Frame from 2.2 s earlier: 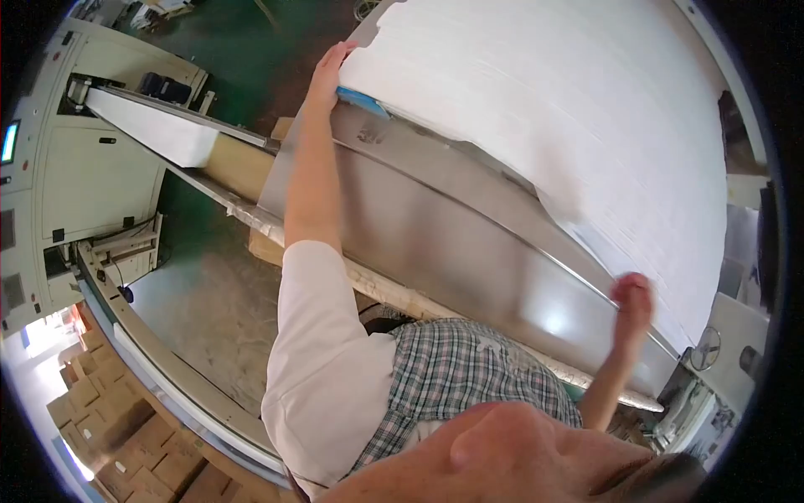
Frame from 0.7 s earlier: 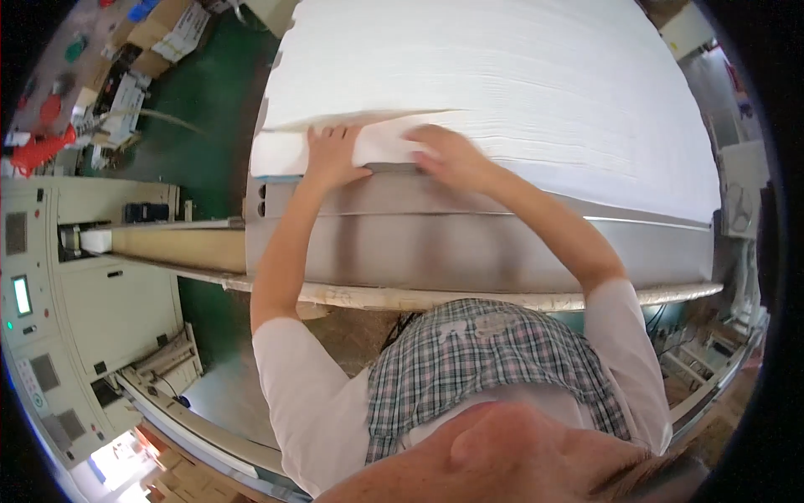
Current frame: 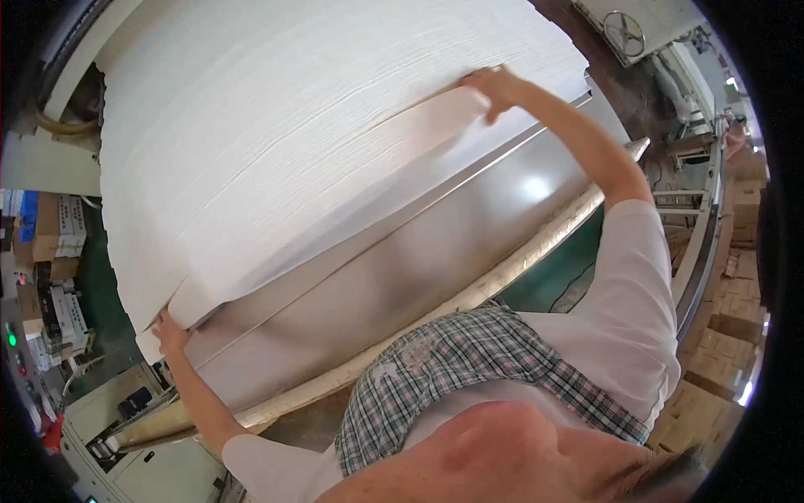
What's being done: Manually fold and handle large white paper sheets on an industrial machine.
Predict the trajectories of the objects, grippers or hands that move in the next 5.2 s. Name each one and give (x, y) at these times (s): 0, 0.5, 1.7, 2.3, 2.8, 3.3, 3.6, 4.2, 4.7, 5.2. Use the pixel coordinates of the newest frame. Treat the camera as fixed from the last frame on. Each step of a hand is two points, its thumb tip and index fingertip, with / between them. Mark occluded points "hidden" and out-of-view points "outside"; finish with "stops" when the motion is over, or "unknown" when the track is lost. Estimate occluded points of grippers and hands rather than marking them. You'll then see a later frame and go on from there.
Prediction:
long bundle of folded white paper: (345, 191) (384, 195) (367, 257) (396, 300) (392, 294) (369, 271) (344, 265) (327, 243) (317, 277) (324, 293)
left hand: (191, 332)/(167, 303) (184, 331)/(168, 319) (201, 367)/(185, 357) (227, 410)/(210, 398) (207, 401)/(200, 378) (204, 345)/(202, 335) (324, 340)/(321, 327) (190, 376)/(178, 377) (230, 377)/(241, 377) (228, 377)/(237, 375)
right hand: (494, 121)/(461, 86) (554, 84)/(542, 66) (574, 103)/(567, 88) (601, 157)/(594, 136) (611, 128)/(596, 118) (588, 96)/(577, 92) (430, 177)/(424, 170) (253, 348)/(246, 348) (214, 346)/(220, 329) (205, 385)/(208, 361)

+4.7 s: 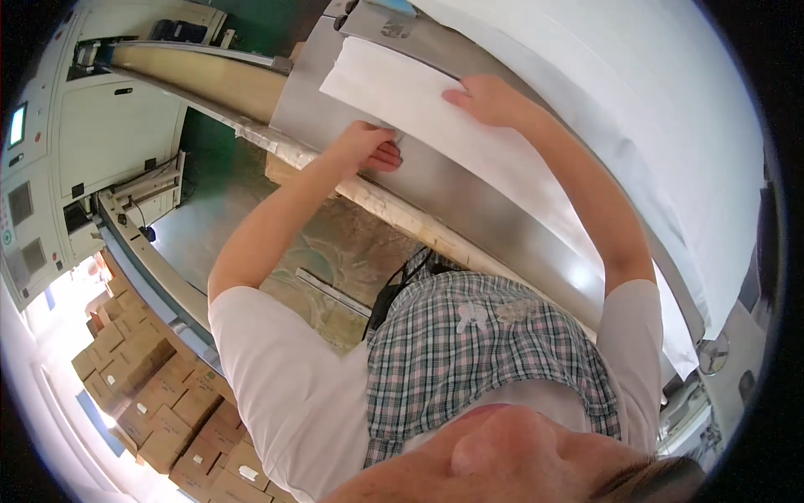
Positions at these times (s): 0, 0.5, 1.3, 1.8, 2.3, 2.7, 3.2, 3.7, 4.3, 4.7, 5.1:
long bundle of folded white paper: (528, 170) (501, 175) (532, 210) (529, 219) (535, 219) (504, 202) (386, 172) (312, 126) (303, 113) (256, 108) (268, 134)
left hand: (396, 132)/(397, 142) (393, 129)/(396, 137) (497, 104)/(485, 102) (355, 89)/(345, 92) (410, 250)/(407, 247) (487, 341)/(483, 328) (462, 232)/(444, 191) (409, 161)/(391, 130) (202, 58)/(196, 58) (184, 56)/(176, 55) (347, 201)/(355, 194)
right hand: (449, 99)/(466, 97) (373, 106)/(390, 88) (569, 202)/(568, 180) (662, 301)/(664, 297) (679, 323)/(673, 321) (651, 319)/(652, 314) (621, 294)/(629, 276) (477, 212)/(471, 165) (626, 326)/(628, 294) (624, 321)/(623, 295) (536, 240)/(534, 206)

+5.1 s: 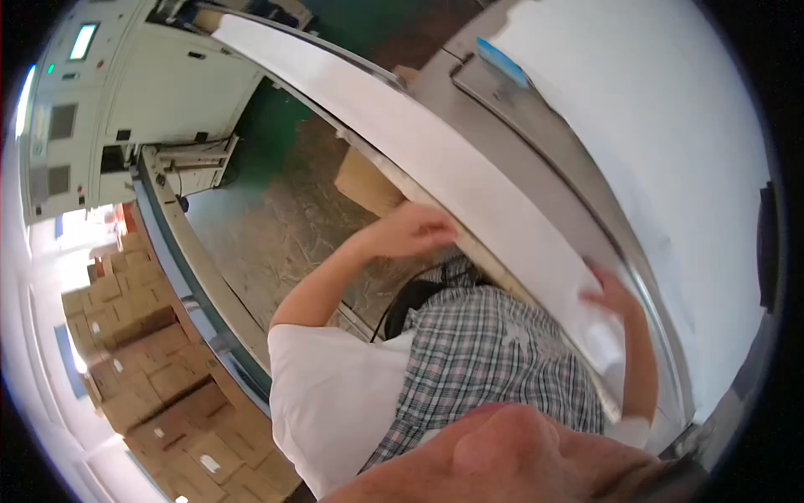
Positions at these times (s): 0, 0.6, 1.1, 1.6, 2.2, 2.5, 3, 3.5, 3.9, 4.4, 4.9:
long bundle of folded white paper: (421, 151) (421, 19) (421, 19) (421, 19) (421, 19) (421, 19) (421, 19) hidden hidden hidden hidden
left hand: (442, 234)/(448, 228) (407, 301)/(416, 291) (385, 314)/(392, 302) (395, 301)/(396, 298) (412, 281)/(411, 283) (427, 269)/(425, 268) (443, 258)/(441, 254) (369, 306)/(366, 301) (355, 309)/(352, 303) (363, 289)/(361, 279) (377, 288)/(375, 276)
right hand: (582, 300)/(584, 270) (554, 409)/(556, 400) (538, 410)/(542, 402) (551, 381)/(544, 380) (540, 385)/(540, 382) (556, 379)/(555, 374) (581, 373)/(582, 366) (534, 403)/(534, 394) (529, 389)/(533, 382) (532, 428)/(532, 412) (553, 388)/(559, 380)

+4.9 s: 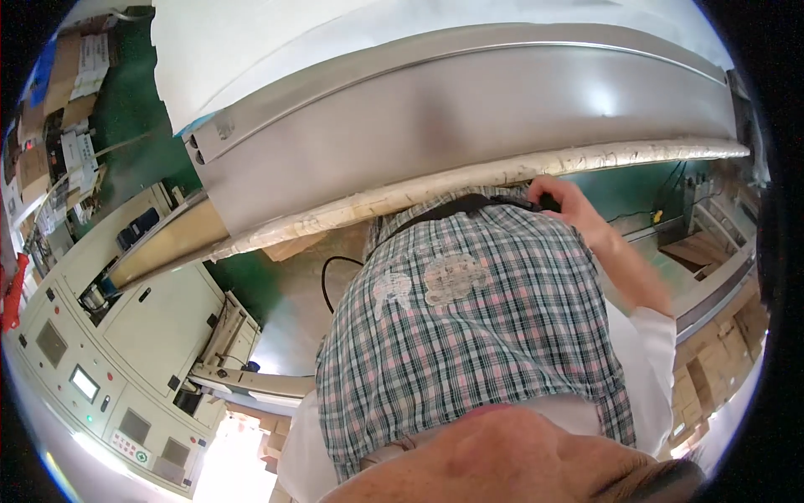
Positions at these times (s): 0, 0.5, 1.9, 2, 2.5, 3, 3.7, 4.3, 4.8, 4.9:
left hand: (339, 301)/(334, 293) (386, 231)/(391, 224) (498, 214)/(513, 193) (507, 221)/(522, 198) (551, 224)/(552, 205) (542, 220)/(552, 181) (540, 222)/(535, 191) (537, 208)/(542, 194) stops
right hand: (533, 223)/(535, 208) (549, 219)/(555, 200) (564, 254)/(557, 233) (562, 251)/(556, 234) (572, 261)/(571, 261) (565, 219)/(567, 206) (560, 190)/(565, 198) (572, 227)/(575, 239) (602, 190)/(606, 215) (600, 197)/(604, 218)

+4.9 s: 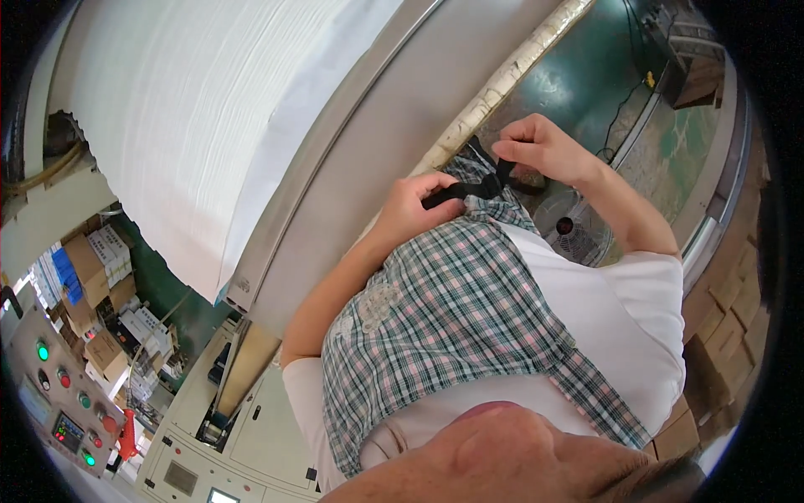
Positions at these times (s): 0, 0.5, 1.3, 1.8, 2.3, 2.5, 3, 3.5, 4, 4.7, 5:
left hand: (454, 206)/(456, 191) (447, 195)/(446, 184) (454, 194)/(452, 182) (470, 196)/(465, 181) (500, 205)/(497, 186) (498, 206)/(495, 186) (495, 201)/(495, 184) (483, 198)/(476, 181) (480, 199)/(476, 189) (480, 209)/(475, 196) (418, 237)/(423, 212)
right hand: (498, 152)/(520, 166) (484, 194)/(478, 188) (489, 210)/(482, 196) (503, 191)/(495, 187) (511, 188)/(503, 183) (505, 195)/(501, 189) (501, 193)/(499, 187) (503, 195)/(502, 185) (509, 192)/(505, 188) (559, 210)/(567, 209) (548, 216)/(543, 207)

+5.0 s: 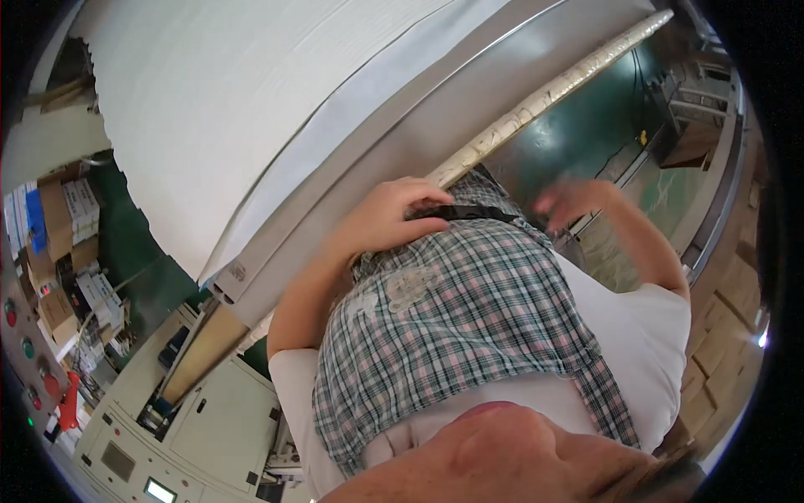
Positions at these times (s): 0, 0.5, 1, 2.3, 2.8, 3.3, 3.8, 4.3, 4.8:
long bundle of folded white paper: hidden hidden hidden (298, 112) (289, 120) (339, 68) (415, 22) (416, 43) (436, 115)
left hand: (439, 226)/(448, 203) (383, 264)/(382, 253) (268, 263)/(272, 258) (175, 258)/(180, 248) (264, 193)/(226, 171) (253, 196)/(214, 170) (236, 237)/(200, 209) (227, 239)/(202, 219) (228, 288)/(199, 278)
right hand: (549, 232)/(544, 224) (473, 189)/(458, 181) (449, 114)/(450, 118) (447, 56)/(450, 86) (380, 101)/(398, 105) (301, 101)/(284, 77) outside outside unknown

